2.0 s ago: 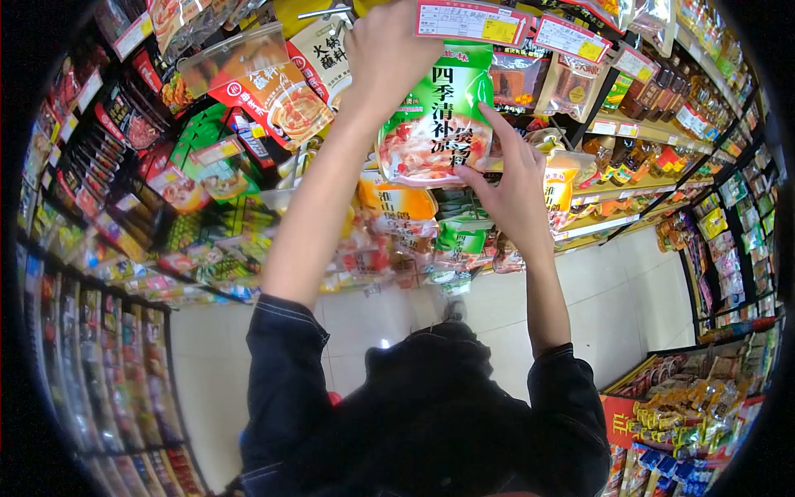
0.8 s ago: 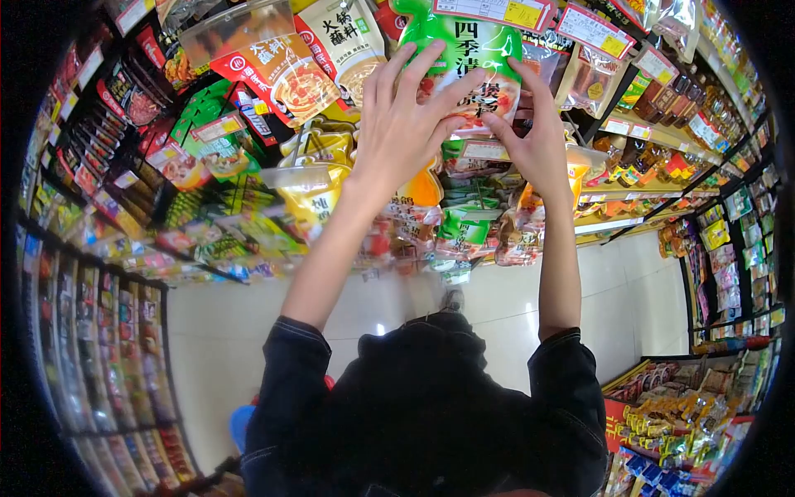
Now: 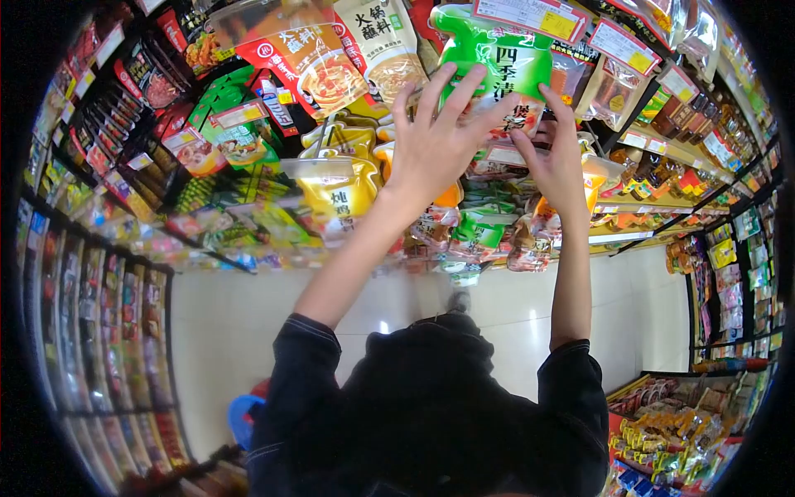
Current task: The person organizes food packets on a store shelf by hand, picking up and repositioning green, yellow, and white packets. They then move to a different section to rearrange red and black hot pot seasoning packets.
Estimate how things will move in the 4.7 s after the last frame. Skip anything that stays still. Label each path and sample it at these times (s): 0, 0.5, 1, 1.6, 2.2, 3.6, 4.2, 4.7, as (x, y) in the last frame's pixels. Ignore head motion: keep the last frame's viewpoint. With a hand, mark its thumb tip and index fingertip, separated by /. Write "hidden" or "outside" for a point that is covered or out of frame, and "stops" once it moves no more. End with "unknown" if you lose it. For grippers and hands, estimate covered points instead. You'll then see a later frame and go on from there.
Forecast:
orange yam soup mix packet: (441, 196) (441, 196) (424, 182) (443, 220) (495, 214) (509, 186) stops
left hand: (485, 134)/(514, 103) (436, 204)/(443, 177) (415, 252)/(406, 219) (394, 233)/(387, 213) (488, 174)/(487, 172) (490, 159)/(485, 145) (488, 161)/(484, 145) (490, 157)/(489, 151)
right hand: (515, 135)/(541, 89) (560, 176)/(580, 151) (446, 198)/(457, 179) (485, 207)/(481, 208) (524, 214)/(516, 215) (487, 224)/(498, 202) (487, 212)/(499, 199) (490, 212)/(503, 199)

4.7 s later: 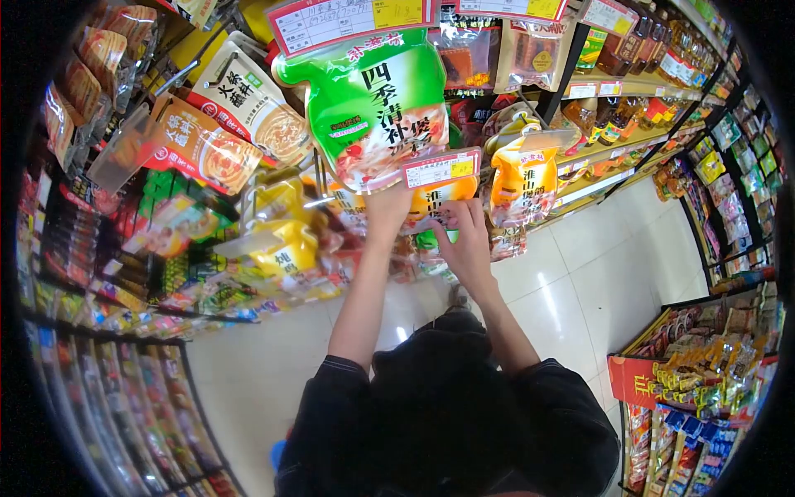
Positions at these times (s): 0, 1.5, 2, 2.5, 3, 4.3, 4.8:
yellow chicken soup mix packet: (282, 256) (282, 256) (282, 256) (282, 256) (281, 259) (437, 230) (430, 209)
left hand: (415, 170)/(413, 163) (440, 214)/(439, 182) (430, 231)/(433, 196) (332, 288)/(320, 275) (279, 280)/(259, 271) (443, 276)/(407, 231) (430, 244)/(398, 211)
right hand: (435, 225)/(444, 208) (448, 227)/(447, 206) (443, 204)/(440, 188) (439, 216)/(437, 201) (443, 252)/(436, 241) (453, 190)/(451, 175) (448, 173)/(446, 165)

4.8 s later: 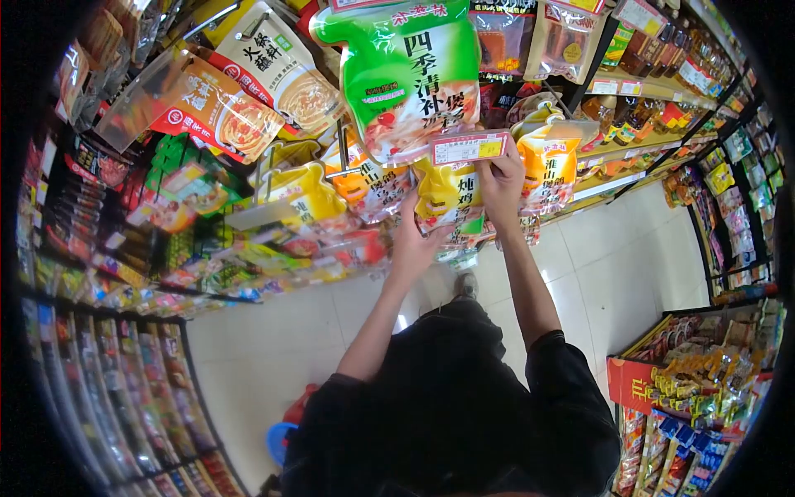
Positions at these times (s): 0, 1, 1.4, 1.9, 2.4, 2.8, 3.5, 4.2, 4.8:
left hand: (448, 227)/(418, 191) (441, 203)/(421, 180) (439, 199)/(425, 175) (451, 225)/(426, 201) (450, 223)/(424, 194) (448, 228)/(424, 199) (449, 222)/(424, 196) (452, 226)/(426, 200) (456, 230)/(431, 201)
right hand: (473, 155)/(472, 147) (468, 160)/(472, 142) (480, 190)/(495, 159) (467, 185)/(477, 157) (456, 177)/(462, 154) (454, 186)/(462, 160) (453, 180)/(460, 163) (456, 177)/(461, 160) (457, 175)/(458, 155)

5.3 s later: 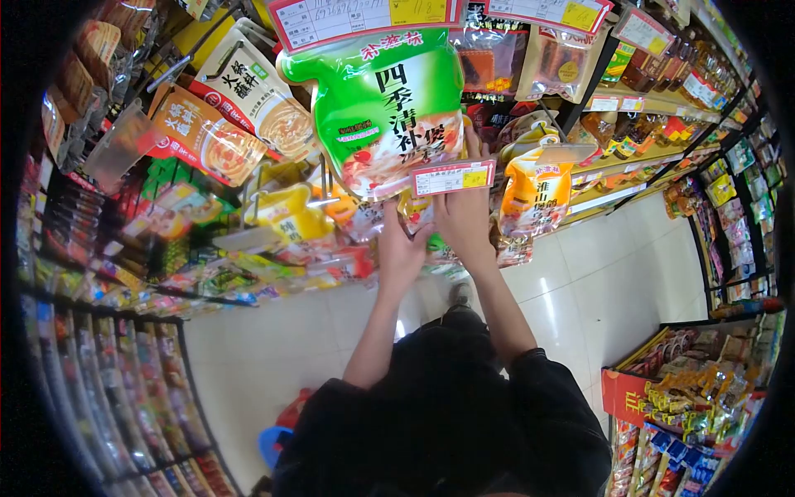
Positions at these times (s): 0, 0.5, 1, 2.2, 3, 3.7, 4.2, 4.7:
yellow chicken soup mix packet: (421, 209) (442, 203) stops
orange-red hot pot dip packet: (206, 134) (206, 134) (206, 134) (209, 140) (149, 206) (395, 321) (558, 227) (583, 84)
left hand: (431, 227)/(405, 199) (442, 215)/(412, 186) (330, 263)/(311, 250) (163, 151)/(162, 153) (101, 195)/(104, 189) (349, 307)/(350, 298) (447, 321)/(447, 316) (428, 371)/(424, 371)
right hand: (437, 179)/(443, 157) (457, 227)/(458, 194) (459, 259)/(473, 226) (423, 317)/(417, 301) (431, 311)/(426, 293) (442, 340)/(440, 305) (597, 212)/(596, 187) (626, 71)/(628, 48)

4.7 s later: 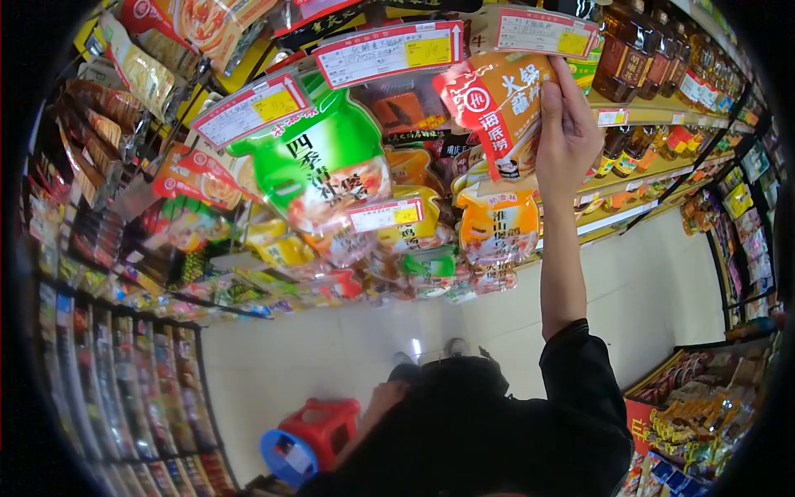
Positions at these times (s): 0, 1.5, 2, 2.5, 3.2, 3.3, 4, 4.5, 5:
orange-red hot pot dip packet: (503, 109) (494, 92) (494, 92) (494, 92) hidden hidden hidden hidden hidden
white-red hot pot dip packet: hidden (199, 187) (213, 275) (429, 281) (497, 97) (494, 95) (502, 94) stops
orange-red hot pot dip packet: (199, 178) (199, 178) (199, 178) (199, 178) (199, 178) (199, 178) (199, 178) (161, 227) (189, 323)
left hand: (407, 388)/(405, 387) (168, 185)/(170, 193) (173, 253)/(170, 248) (397, 313)/(382, 301) (414, 334)/(416, 327) (410, 335)/(410, 329) (178, 198)/(172, 195) (135, 225)/(135, 227) (158, 310)/(149, 290)
right hand: (547, 85)/(552, 57) (564, 209)/(575, 180) (524, 244)/(527, 217) (471, 267)/(467, 236) (537, 82)/(537, 50) (532, 82)/(529, 50) (486, 239)/(483, 217) (481, 274)/(473, 260) (458, 299)/(447, 281)

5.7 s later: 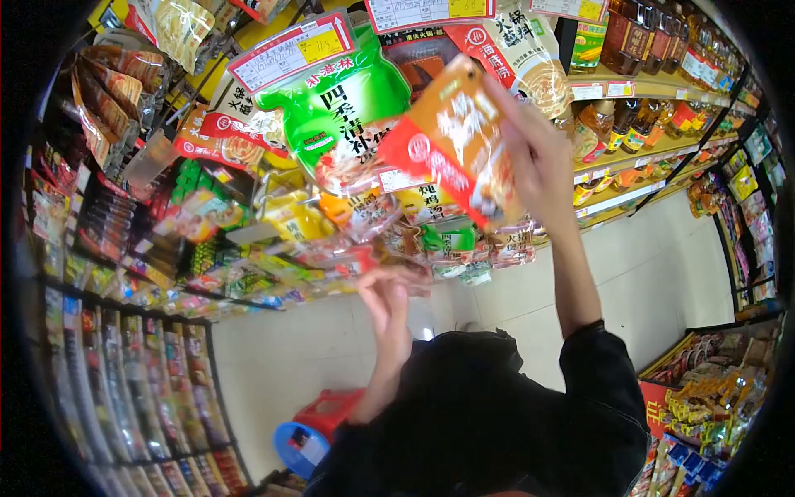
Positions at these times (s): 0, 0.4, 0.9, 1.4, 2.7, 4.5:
orange-red hot pot dip packet: (462, 143) (454, 79) (456, 79) (459, 73) (459, 75) (450, 81)
left hand: (400, 286)/(388, 271) (429, 307)/(424, 297) (433, 308)/(428, 297) (436, 306)/(433, 294) (430, 300)/(426, 288) unknown
right hand: (510, 134)/(488, 79) (488, 43)/(476, 25) (492, 39)/(482, 27) (486, 40)/(475, 29) (488, 45)/(468, 22) (481, 51)/(457, 25)

